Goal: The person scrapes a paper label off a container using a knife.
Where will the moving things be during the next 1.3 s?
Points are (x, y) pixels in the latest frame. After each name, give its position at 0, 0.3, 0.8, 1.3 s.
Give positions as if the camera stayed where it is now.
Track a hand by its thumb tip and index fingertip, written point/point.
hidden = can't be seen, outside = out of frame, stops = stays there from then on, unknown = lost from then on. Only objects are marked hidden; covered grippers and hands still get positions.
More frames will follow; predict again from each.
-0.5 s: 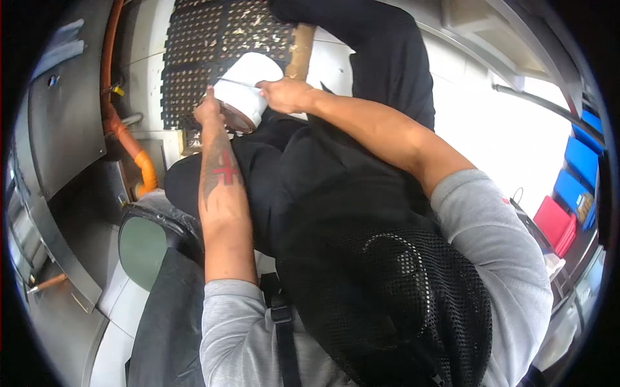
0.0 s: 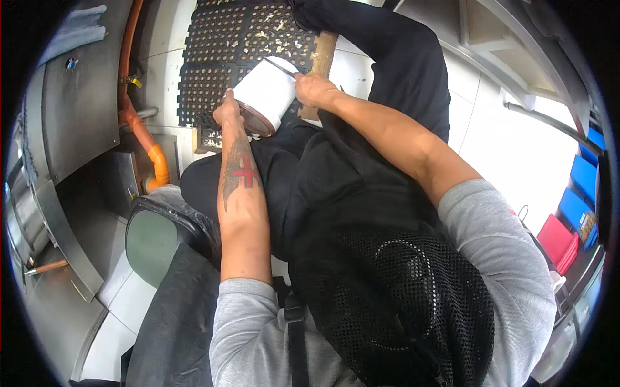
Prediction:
knife with yellow-orange handle: (290, 74) (287, 77) (281, 93) (284, 82)
right hand: (294, 83)/(298, 79) (291, 84)/(294, 81) (289, 87)/(291, 95) (286, 82)/(285, 80)

